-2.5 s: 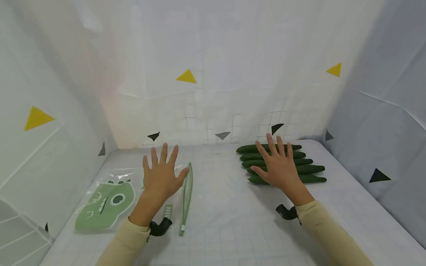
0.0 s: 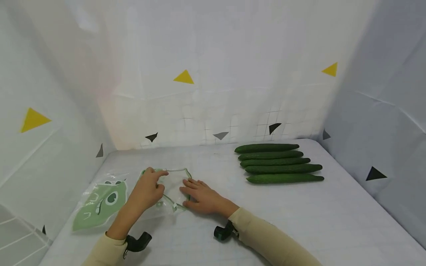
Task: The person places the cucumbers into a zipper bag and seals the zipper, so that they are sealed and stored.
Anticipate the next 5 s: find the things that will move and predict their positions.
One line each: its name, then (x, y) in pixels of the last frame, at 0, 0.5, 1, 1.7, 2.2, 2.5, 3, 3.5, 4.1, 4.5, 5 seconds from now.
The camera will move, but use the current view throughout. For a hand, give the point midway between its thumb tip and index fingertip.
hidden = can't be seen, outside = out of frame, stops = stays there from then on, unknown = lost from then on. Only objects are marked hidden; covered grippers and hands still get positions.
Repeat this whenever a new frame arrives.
green cucumber: (285, 178) (285, 178) (285, 178) (285, 178) (285, 178) (285, 178) (285, 179) (284, 182) (278, 178) (275, 177) (267, 173)
right hand: (186, 196) (186, 196) (186, 194) (251, 170) (291, 166) (304, 169) (309, 178) (310, 184) (305, 180) (302, 179) (294, 176)

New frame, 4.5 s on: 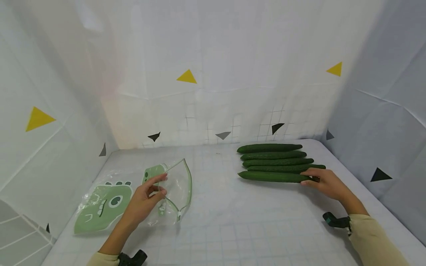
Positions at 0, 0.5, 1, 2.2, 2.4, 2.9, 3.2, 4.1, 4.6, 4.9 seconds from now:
green cucumber: (278, 177) (270, 172) (253, 169) (216, 177) (211, 176) (196, 176) (188, 177) (174, 185) (176, 189) (175, 184)
right hand: (305, 179) (297, 176) (280, 173) (243, 178) (236, 178) (222, 179) (213, 181) (199, 190) (211, 196) (206, 188)

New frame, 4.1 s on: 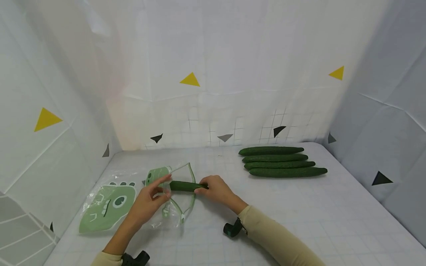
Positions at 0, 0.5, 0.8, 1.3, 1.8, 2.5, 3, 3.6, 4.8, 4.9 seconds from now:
green cucumber: (176, 185) (178, 189) (178, 185) (172, 180) (164, 178) (155, 177) (156, 177) (155, 176) stops
right hand: (201, 191) (213, 197) (208, 189) (196, 185) (186, 184) (181, 183) (191, 181) (195, 186) (262, 169) (270, 167)

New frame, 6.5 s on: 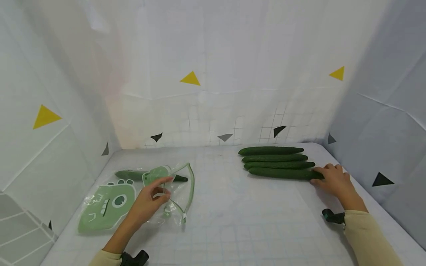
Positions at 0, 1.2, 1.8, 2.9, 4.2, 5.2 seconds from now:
green cucumber: (288, 174) (276, 174) (256, 173) (209, 182) (173, 186) (167, 183)
right hand: (319, 177) (305, 179) (285, 177) (240, 185) (202, 192) (199, 188)

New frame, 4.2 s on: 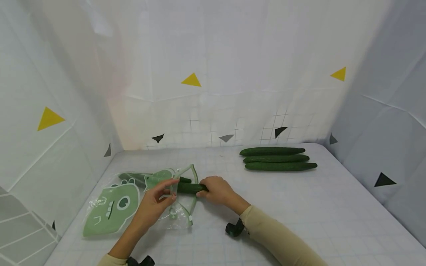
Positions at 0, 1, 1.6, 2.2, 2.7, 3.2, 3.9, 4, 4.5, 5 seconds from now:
green cucumber: (174, 187) (169, 184) (156, 185) (152, 184) stops
right hand: (203, 193) (200, 188) (186, 190) (191, 188) (212, 180) (247, 169) (299, 160) (304, 160) (307, 167) (310, 173)

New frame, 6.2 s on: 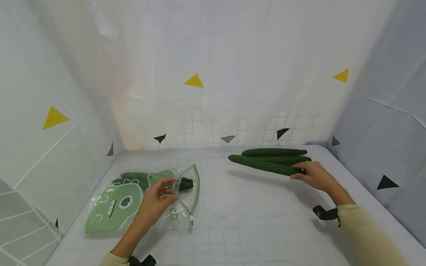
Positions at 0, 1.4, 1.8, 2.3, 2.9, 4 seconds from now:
green cucumber: (268, 166) (230, 181) (224, 182) (215, 183) (206, 185) (191, 183)
right hand: (295, 173) (261, 185) (255, 186) (246, 186) (237, 187) (221, 190)

